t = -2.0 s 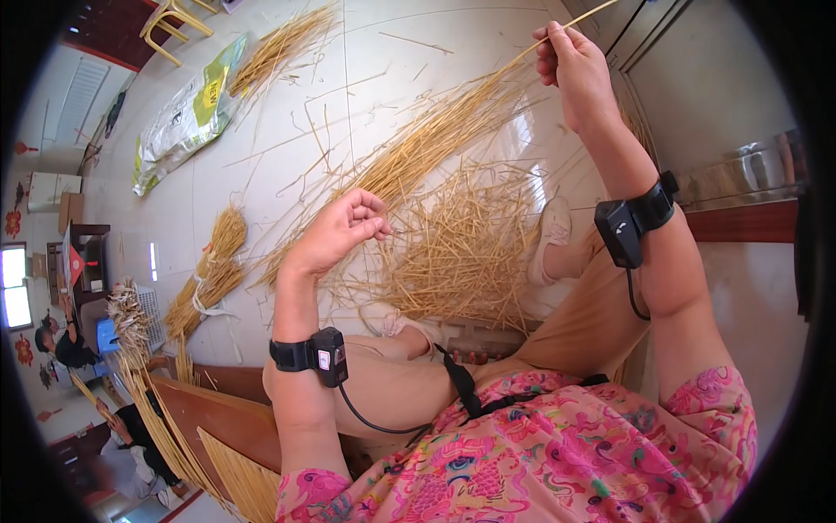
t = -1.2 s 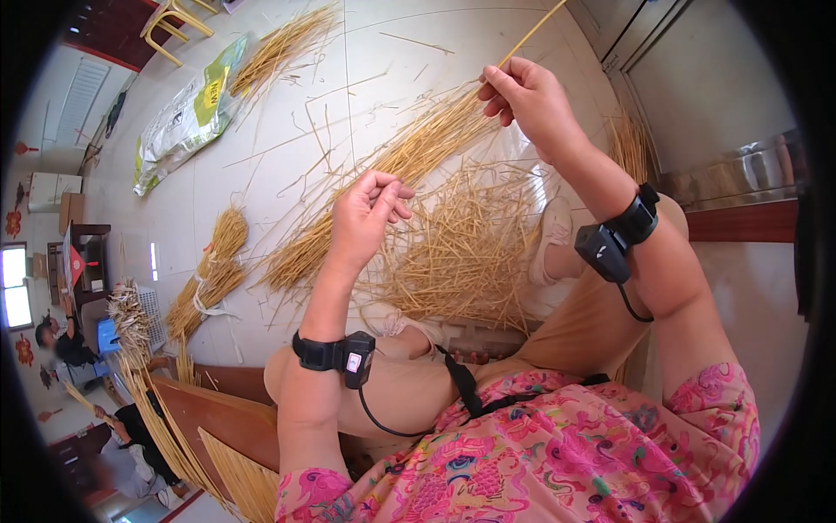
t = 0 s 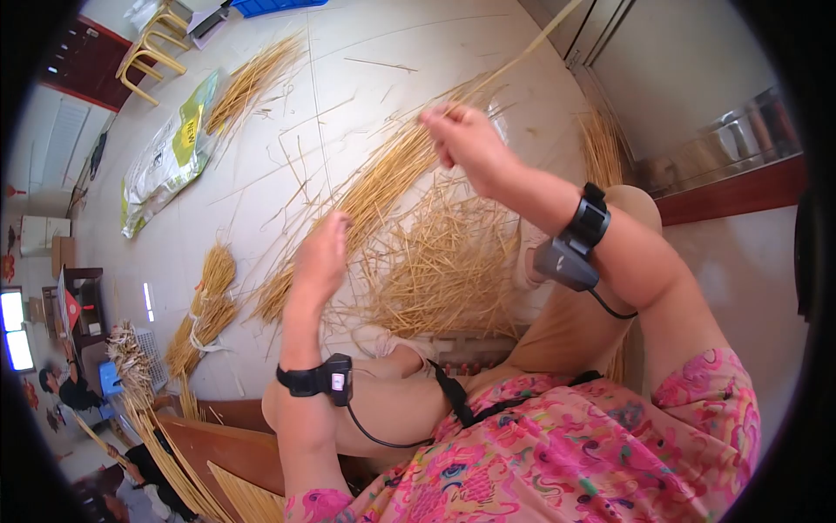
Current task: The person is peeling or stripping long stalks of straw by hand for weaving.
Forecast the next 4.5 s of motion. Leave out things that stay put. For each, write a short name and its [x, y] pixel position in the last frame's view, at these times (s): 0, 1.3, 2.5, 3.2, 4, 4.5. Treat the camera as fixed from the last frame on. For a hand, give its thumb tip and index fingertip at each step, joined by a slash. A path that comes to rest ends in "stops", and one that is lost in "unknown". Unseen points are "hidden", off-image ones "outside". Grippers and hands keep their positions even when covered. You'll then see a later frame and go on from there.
long straw stalk: [468, 95] [473, 105] [716, 202] hidden hidden hidden
left hand: [341, 228]/[344, 222] [362, 224]/[362, 220] [353, 250]/[345, 217] [361, 265]/[357, 244] [348, 282]/[347, 279] [311, 238]/[308, 234]
right hand: [423, 117]/[424, 126] [392, 191]/[385, 195] [730, 138]/[726, 131] [636, 303]/[638, 305] [413, 208]/[418, 204] [411, 189]/[413, 177]

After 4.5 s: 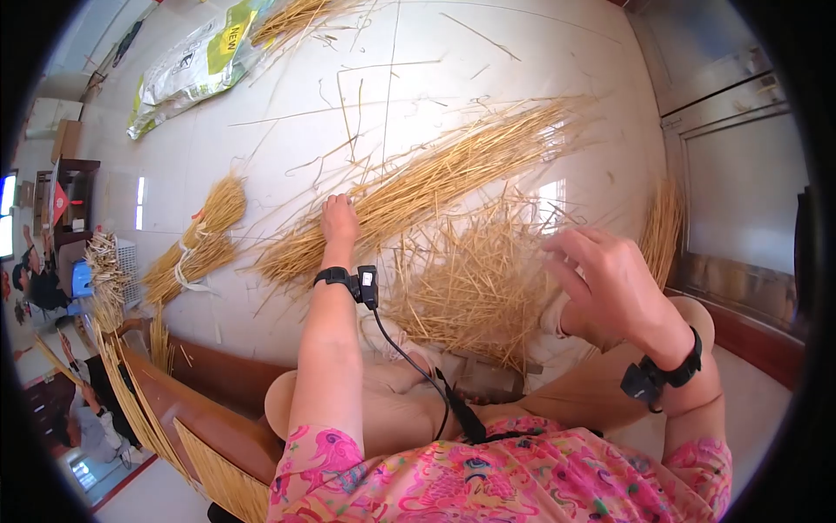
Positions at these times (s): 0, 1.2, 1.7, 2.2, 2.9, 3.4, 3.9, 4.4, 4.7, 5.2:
long straw stalk: hidden [435, 153] [624, 192] [649, 212] [625, 217] [619, 187] [618, 192] [631, 188] [657, 182] [648, 213]
left hand: [350, 208]/[347, 202] [330, 215]/[325, 208] [423, 272]/[419, 265] [496, 280]/[497, 279] [450, 237]/[458, 231] [487, 280]/[492, 277] [456, 265]/[469, 270] [456, 254]/[461, 256] [387, 233]/[392, 237] [511, 288]/[502, 256]
right hand: [557, 266]/[563, 251] [555, 280]/[570, 271] [533, 247]/[521, 243] [530, 272]/[522, 271] [551, 252]/[542, 249] [603, 202]/[588, 200] [597, 203]/[586, 218] [636, 179]/[619, 189] [674, 168]/[659, 174] [573, 246]/[555, 239]

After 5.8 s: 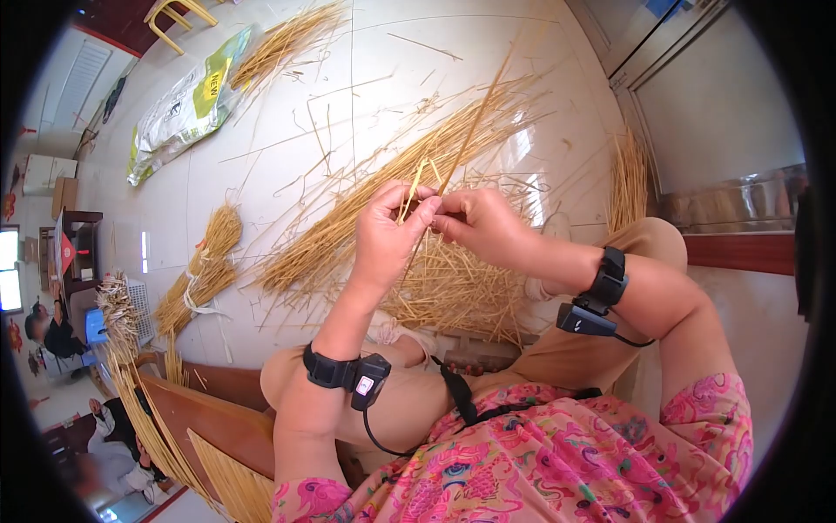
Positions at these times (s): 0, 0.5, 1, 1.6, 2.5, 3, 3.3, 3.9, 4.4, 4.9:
long straw stalk: [464, 144] [465, 138] [471, 137] [503, 141] [494, 131] [489, 136] [494, 138] [505, 146] [523, 137] [535, 136]
left hand: [434, 202]/[429, 195] [429, 208]/[425, 209] [424, 209]/[423, 209] [412, 201]/[410, 193] [383, 244]/[378, 232] [438, 217]/[442, 209] [433, 212]/[434, 210] [434, 210]/[429, 205] [387, 190]/[386, 190] [439, 219]/[427, 182]
right hand: [434, 222]/[438, 226] [437, 192]/[445, 194] [438, 202]/[443, 205] [438, 199]/[440, 199] [474, 158]/[469, 157] [458, 189]/[452, 185] [452, 200]/[451, 196] [449, 199]/[449, 200] [461, 175]/[461, 176] [450, 194]/[447, 192]

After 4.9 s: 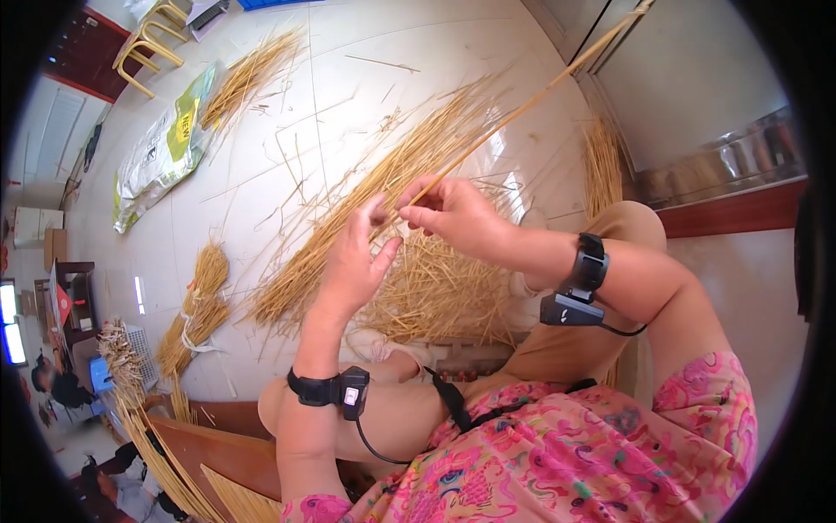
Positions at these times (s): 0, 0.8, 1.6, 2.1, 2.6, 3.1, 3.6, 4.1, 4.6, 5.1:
long straw stalk: [481, 141] [458, 131] [420, 195] [418, 186] [437, 164] [435, 164] [432, 175] [428, 182] [434, 183] [423, 176]
left hand: [399, 237]/[383, 202] [381, 233]/[381, 219] [384, 222]/[394, 221] [322, 217]/[333, 218] [272, 227]/[278, 229] [383, 237]/[387, 233] [392, 243]/[392, 238] [385, 246]/[388, 243] [372, 239]/[374, 244] [381, 240]/[388, 234]
right hand: [404, 211]/[402, 210] [406, 196]/[409, 196] [404, 206]/[398, 212] [423, 172]/[413, 186] [470, 117]/[451, 136] [464, 115]/[447, 134] [403, 215]/[406, 219] [399, 225]/[399, 228] [401, 223]/[398, 224] [407, 200]/[403, 195]

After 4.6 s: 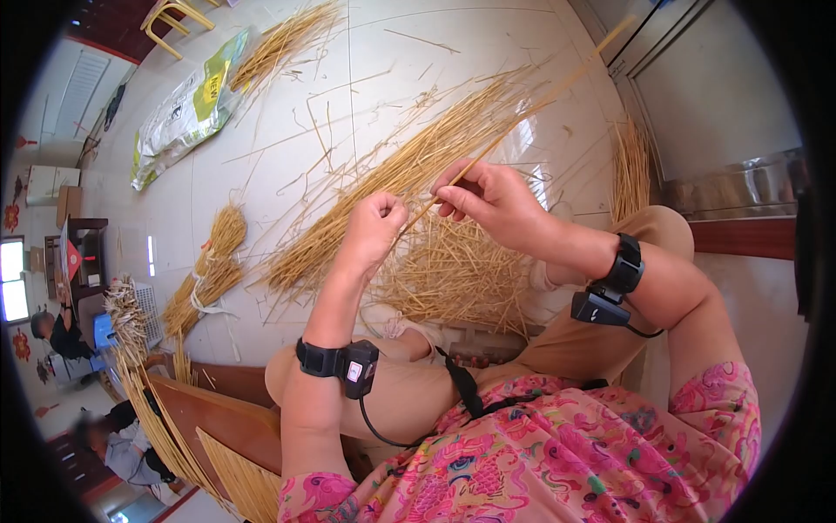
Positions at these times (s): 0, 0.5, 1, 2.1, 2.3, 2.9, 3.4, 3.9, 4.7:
long straw stalk: [477, 158] [469, 149] [472, 152] [482, 165] [473, 153] [470, 152] [490, 106] [444, 112] [540, 69]
left hand: [405, 209]/[407, 214] [418, 209]/[424, 205] [421, 215]/[427, 208] [384, 219]/[378, 225] [405, 210]/[409, 209] [419, 205]/[424, 210] [406, 212]/[410, 197] [407, 199]/[408, 204] [402, 229]/[393, 232]
right hand: [443, 193]/[439, 194] [453, 169]/[448, 165] [447, 183]/[446, 181] [441, 205]/[437, 197] [453, 182]/[445, 177] [451, 178]/[446, 174] [504, 88]/[493, 79] [458, 140]/[451, 126] [574, 28]/[559, 46]

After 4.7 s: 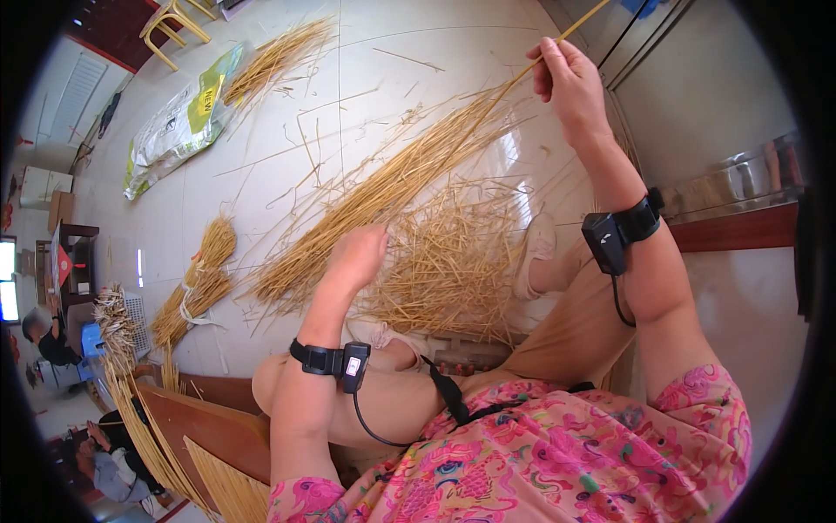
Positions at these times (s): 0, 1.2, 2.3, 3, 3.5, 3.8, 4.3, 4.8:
long straw stalk: [512, 82] [633, 286] hidden hidden hidden hidden hidden hidden
long straw stalk: hidden hidden hidden hidden [275, 175] [286, 190] [378, 182] [337, 172]
left hand: [385, 238]/[377, 242] [393, 264]/[390, 251] [380, 275]/[378, 269] [323, 225]/[323, 221] [266, 203]/[265, 195] [291, 201]/[291, 181] [401, 226]/[402, 203] [350, 183]/[357, 173]
right hand: [544, 42]/[530, 60] [632, 324]/[632, 325] [470, 206]/[471, 203] [434, 199]/[434, 190] [423, 204]/[428, 195] [412, 191]/[417, 197] [421, 253]/[420, 262] [432, 274]/[436, 267]

